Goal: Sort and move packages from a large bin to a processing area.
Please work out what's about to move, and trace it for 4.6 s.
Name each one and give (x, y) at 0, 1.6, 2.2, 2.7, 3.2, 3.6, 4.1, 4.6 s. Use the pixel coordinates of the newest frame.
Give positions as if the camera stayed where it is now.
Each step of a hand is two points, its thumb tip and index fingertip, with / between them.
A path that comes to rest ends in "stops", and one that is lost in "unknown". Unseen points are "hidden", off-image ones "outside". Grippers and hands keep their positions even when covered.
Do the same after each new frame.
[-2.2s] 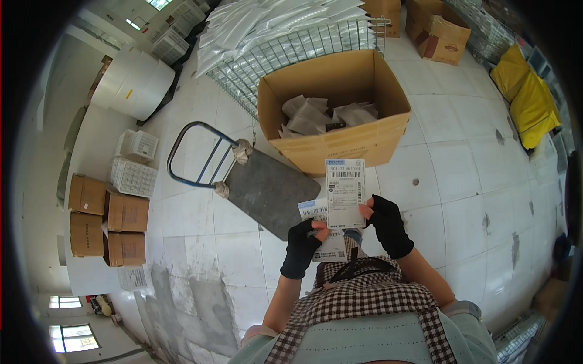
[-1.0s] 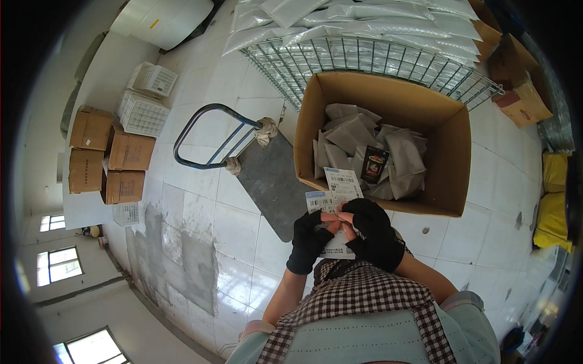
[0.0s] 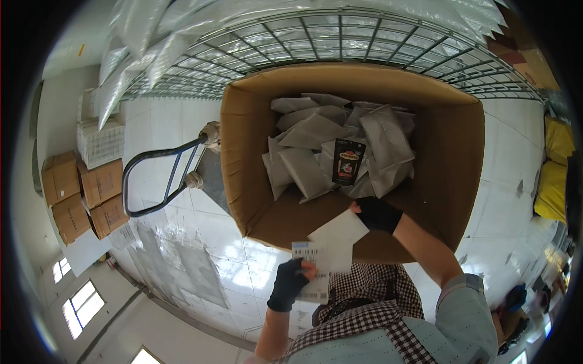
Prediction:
white shipping label: (343, 231) (377, 127) (401, 141) (448, 255) (480, 267) (495, 272) (507, 277) (525, 296)
white shipping label with QR code: (311, 272) (298, 249) (300, 266) (289, 314) (364, 336) (452, 303) (507, 265) (551, 269)
white bubble mailer: (386, 139) (383, 135) (394, 142) (433, 281) (466, 324) (444, 310) (512, 286) (529, 296)
left hand: (314, 270)/(312, 267) (298, 253)/(300, 252) (305, 268)/(302, 266) (293, 316)/(290, 312) (367, 336)/(366, 333) (439, 296)/(441, 285) (509, 265)/(511, 259) (551, 268)/(563, 251)
right hand: (351, 211)/(352, 213) (383, 160)/(389, 146) (410, 150)/(406, 137) (445, 275)/(458, 246) (477, 310)/(484, 281) (461, 305)/(455, 287) (516, 291)/(510, 285) (530, 303)/(530, 293)

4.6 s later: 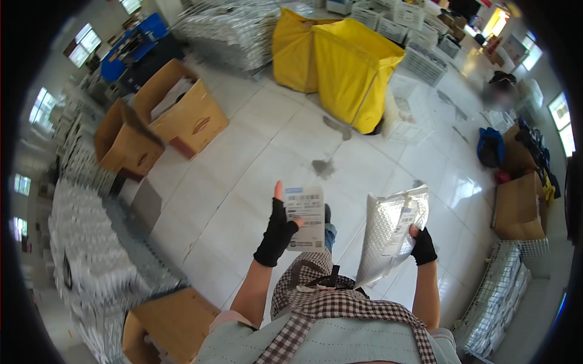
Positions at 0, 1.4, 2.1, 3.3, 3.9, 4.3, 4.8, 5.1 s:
white shipping label: (401, 230) hidden (250, 43) (171, 37) (150, 56) stops
white shipping label with QR code: (304, 218) (325, 132) (225, 63) (147, 65) (134, 75) (129, 68) stops
white bubble mailer: (392, 232) (367, 146) (252, 47) (174, 39) (153, 56) (153, 56) (152, 56) (148, 60)
blue and orange tape dispenser: hidden hidden hidden (124, 38) (124, 38) (136, 37) (153, 36) (158, 39)
left hand: (300, 221)/(279, 183) (323, 144)/(290, 140) (229, 77)/(210, 81) (149, 73)/(138, 75) (137, 82)/(132, 82) (133, 74)/(129, 74) (150, 65)/(145, 64) (149, 66)/(144, 68)
right hand: (412, 227)/(403, 215) (369, 134)/(367, 137) (255, 37)/(256, 40) (173, 32)/(175, 32) (129, 44)/(129, 41) (127, 36)/(128, 33) (155, 33)/(158, 36) (158, 35)/(162, 40)

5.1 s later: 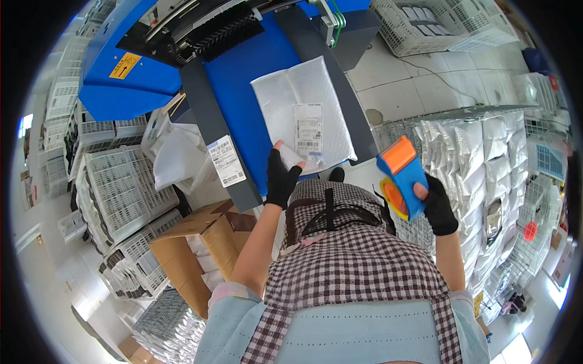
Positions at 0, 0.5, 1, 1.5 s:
blue and orange tape dispenser: (402, 178) (385, 216) (354, 238) (360, 203)
left hand: (304, 163)/(280, 141) (309, 174)/(289, 160) (330, 202)/(330, 204) (306, 217)/(309, 213)
right hand: (418, 183)/(405, 179) (395, 227)/(390, 218) (367, 257)/(370, 237) (369, 208)/(371, 215)

